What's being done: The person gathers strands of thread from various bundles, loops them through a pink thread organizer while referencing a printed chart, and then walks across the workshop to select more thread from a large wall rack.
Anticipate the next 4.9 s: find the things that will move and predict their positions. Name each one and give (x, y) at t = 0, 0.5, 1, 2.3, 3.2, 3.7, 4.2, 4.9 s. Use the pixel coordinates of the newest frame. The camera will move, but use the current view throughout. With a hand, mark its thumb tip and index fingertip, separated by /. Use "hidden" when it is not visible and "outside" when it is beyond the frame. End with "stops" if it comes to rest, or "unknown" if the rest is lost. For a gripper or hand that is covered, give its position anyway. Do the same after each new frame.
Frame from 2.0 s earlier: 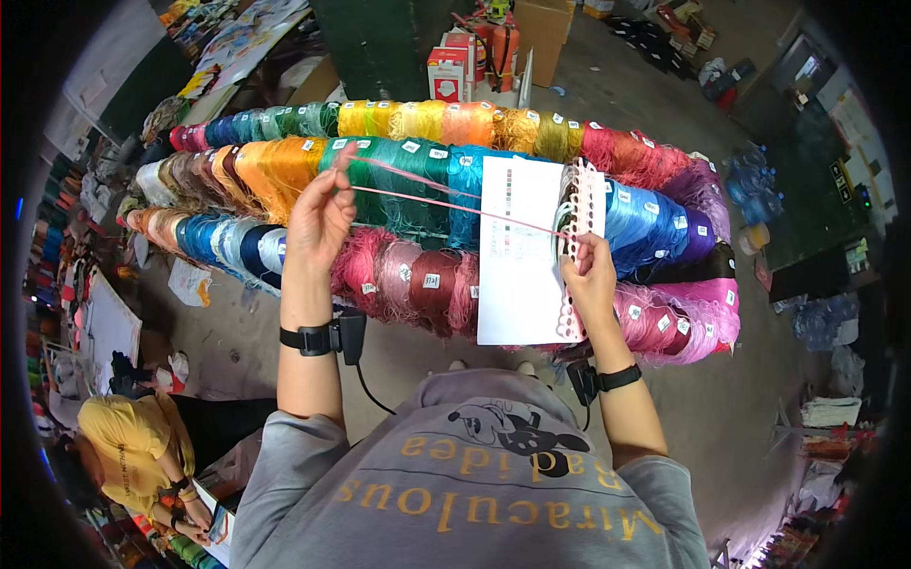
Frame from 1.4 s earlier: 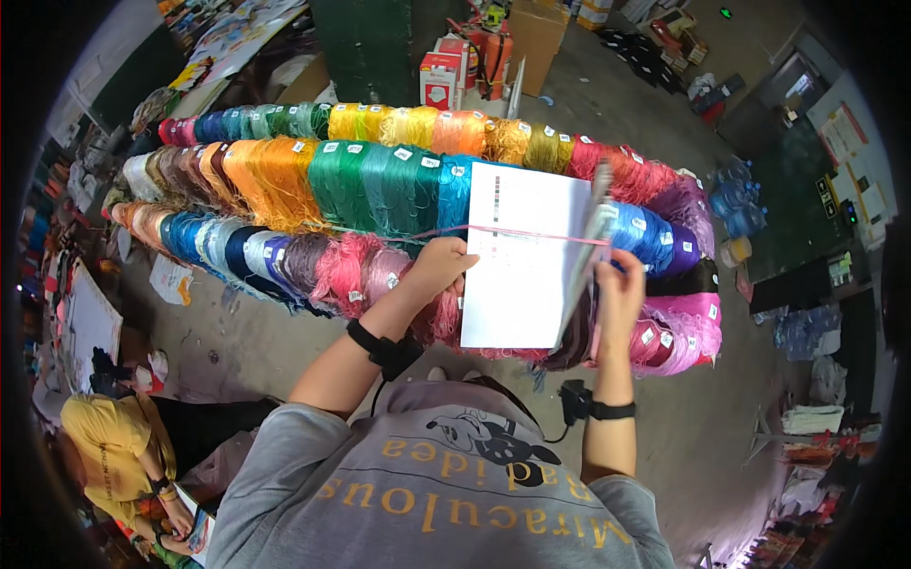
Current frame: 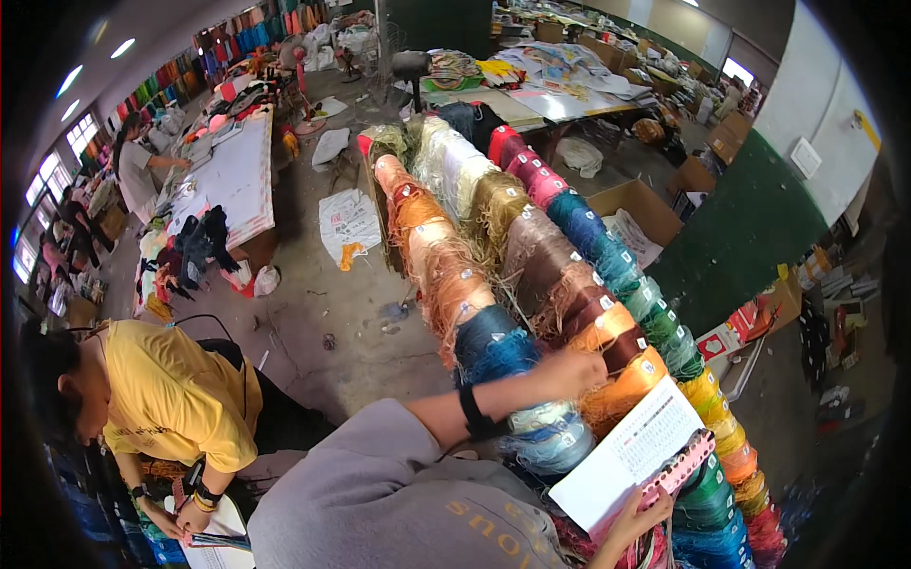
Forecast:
white thread strand: hidden hidden hidden (455, 177) (642, 182) (775, 457) (702, 556) (671, 560)
left hand: (597, 374)/(596, 371) (455, 170)/(455, 168) (457, 174)/(453, 175) (454, 180)/(450, 182) (703, 187)/(691, 192) (785, 439)/(773, 428) (666, 425)/(661, 426) (642, 473)/(643, 473)
right hand: (644, 493)/(662, 490) (659, 495)/(671, 493) (667, 504)/(676, 502) (665, 499)/(676, 497) (758, 416)/(765, 391) (766, 504)/(761, 499) unknown

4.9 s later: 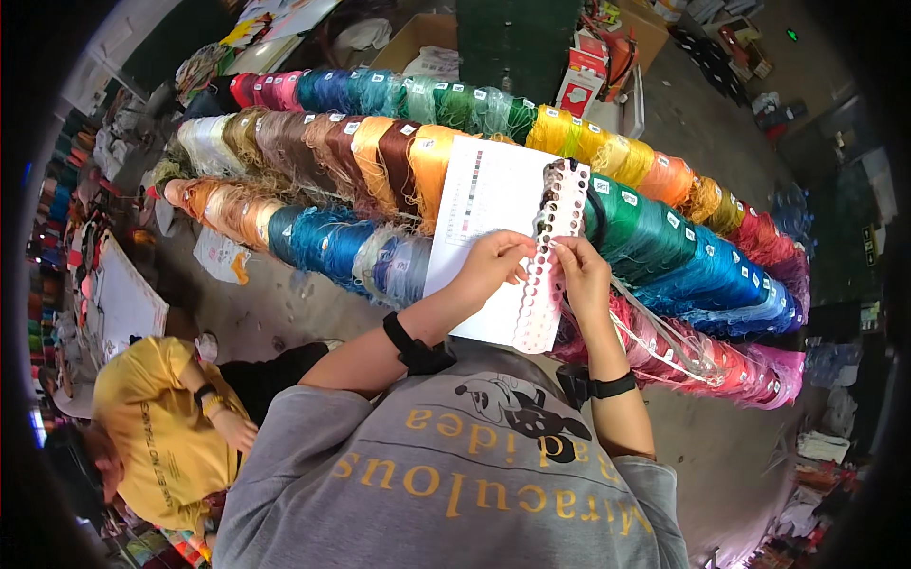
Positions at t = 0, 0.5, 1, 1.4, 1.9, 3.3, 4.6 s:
printed paper chart: (490, 232) (490, 232) (490, 232) (490, 232) (490, 232) (505, 242) (673, 307)
pink thread organizer: (551, 256) (552, 256) (553, 257) (554, 258) (552, 256) (625, 269) (768, 442)
white thread strand: (648, 324) (649, 321) (648, 319) (637, 309) (625, 299) (525, 225) hidden
left hand: (525, 248)/(531, 246) (535, 249)/(541, 254) (540, 244)/(546, 241) (501, 224)/(506, 227) (543, 269)/(553, 260) (444, 235)/(443, 241) (635, 277)/(632, 277)
right hand: (560, 248)/(556, 246) (560, 244)/(560, 242) (556, 247)/(558, 243) (554, 252)/(562, 240) (560, 267)/(563, 256) (610, 302)/(644, 277) (752, 446)/(769, 447)

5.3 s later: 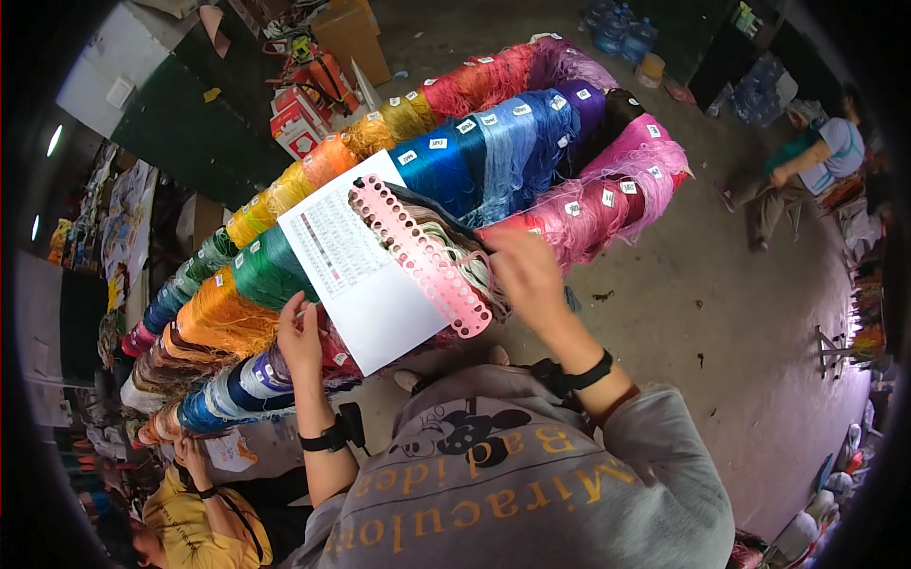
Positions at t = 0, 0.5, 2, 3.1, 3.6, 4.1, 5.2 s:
printed paper chart: (366, 265) (382, 252) stops
dark pink thread strand: hidden hidden (639, 229) (645, 229) (648, 237) (656, 243) (647, 258)
left hand: (310, 307)/(303, 294) (304, 305)/(298, 290) (327, 290)/(326, 276) (558, 373)/(574, 365) (471, 198)/(552, 219) (472, 197)/(561, 221) (652, 265)/(650, 273)
right hand: (495, 262)/(495, 242) (615, 236)/(619, 214) (653, 245)/(648, 245) (660, 246)/(655, 246) (664, 257)/(658, 258) (675, 266)/(670, 265) (662, 277)/(652, 283)

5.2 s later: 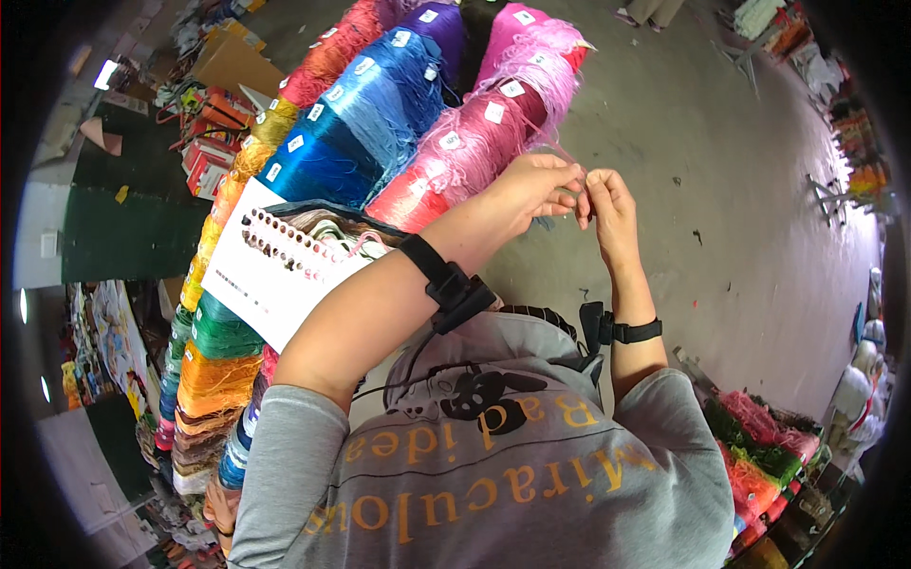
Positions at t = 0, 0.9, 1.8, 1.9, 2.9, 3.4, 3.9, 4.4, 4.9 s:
pink thread organizer: (310, 250) (310, 250) (327, 259) (328, 258) (310, 256) (303, 256) stops
dark pink thread strand: (567, 159) (704, 306) (388, 195) (388, 195) (295, 299) (278, 308) (264, 310) stops
left hand: (575, 166)/(578, 175) (354, 229)/(375, 220) (311, 301)/(324, 286) (313, 299)/(328, 285) (257, 333)/(261, 327) (228, 360)/(231, 351) (204, 364)/(205, 364) (175, 398)/(173, 399) (191, 386)/(173, 356)
right hand: (594, 175)/(586, 186) (799, 375)/(793, 368) (328, 265)/(330, 260) (330, 266)/(333, 263) (324, 276)/(327, 270) (328, 281)/(323, 274) stops

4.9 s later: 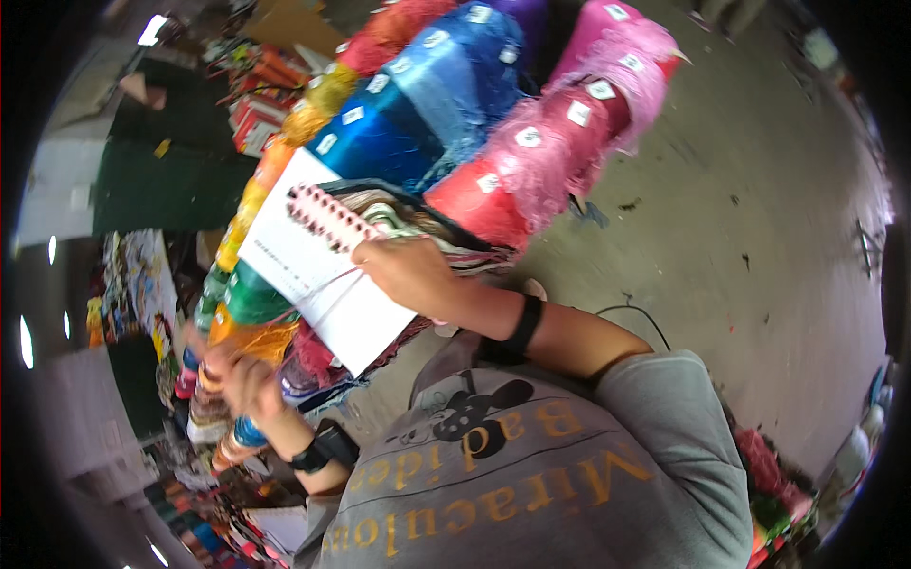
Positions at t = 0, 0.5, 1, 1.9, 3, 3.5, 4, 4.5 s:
pink thread organizer: (352, 233) (360, 244) (366, 231) (377, 235) stops
dark pink thread strand: (306, 302) (335, 289) (323, 300) (339, 279) stops
light pink thread strand: hidden hidden hidden (567, 165) (590, 176) (669, 185) (674, 197) (674, 199)
left hand: (222, 360)/(204, 326) (281, 320)/(288, 317) (240, 363)/(250, 357) (248, 344)/(258, 338) (260, 319)/(269, 308) (272, 290)/(281, 280) (281, 274)/(290, 263) (396, 218)/(408, 204)
right hand: (374, 265)/(369, 258) (390, 282)/(381, 251) (393, 272)/(382, 244) (570, 167)/(574, 167) (620, 194)/(616, 204) (750, 231)/(743, 230) (753, 238)/(743, 247) (753, 236)/(738, 246)

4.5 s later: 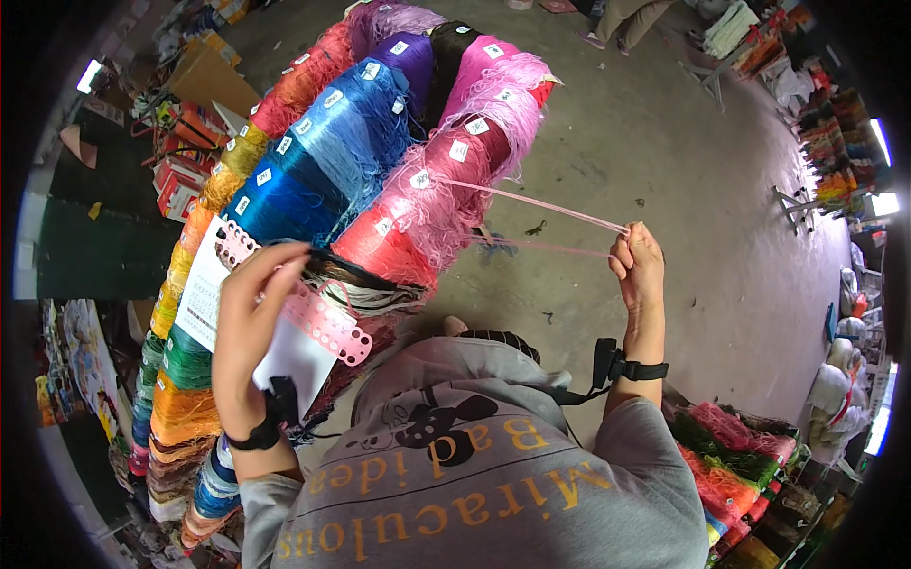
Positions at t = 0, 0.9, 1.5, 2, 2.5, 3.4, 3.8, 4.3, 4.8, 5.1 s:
pink thread organizer: (303, 302) (303, 302) (303, 302) (303, 302) (303, 302) (290, 287) (287, 290) (280, 296) stops
light pink thread strand: (555, 208) (575, 238) (545, 225) (678, 309) (639, 289) (299, 291) (290, 304) (283, 300) (209, 390) (210, 398)
left hand: (298, 270)/(307, 256) (560, 224)/(564, 236) (476, 281)/(465, 271) (463, 247)/(458, 229) (407, 381)/(424, 346) (299, 303)/(308, 294) (291, 326)/(295, 319) (281, 336)/(291, 316) (179, 450)/(182, 436) (168, 452)/(165, 434)
right hand: (639, 220)/(626, 234) (600, 246)/(591, 255) (614, 248)/(609, 255) (786, 367)/(791, 364) (512, 224)/(501, 219) (306, 290)/(306, 290) (302, 299)/(295, 286) (303, 297)/(297, 291) (307, 315)/(287, 299) (306, 316)/(287, 299)

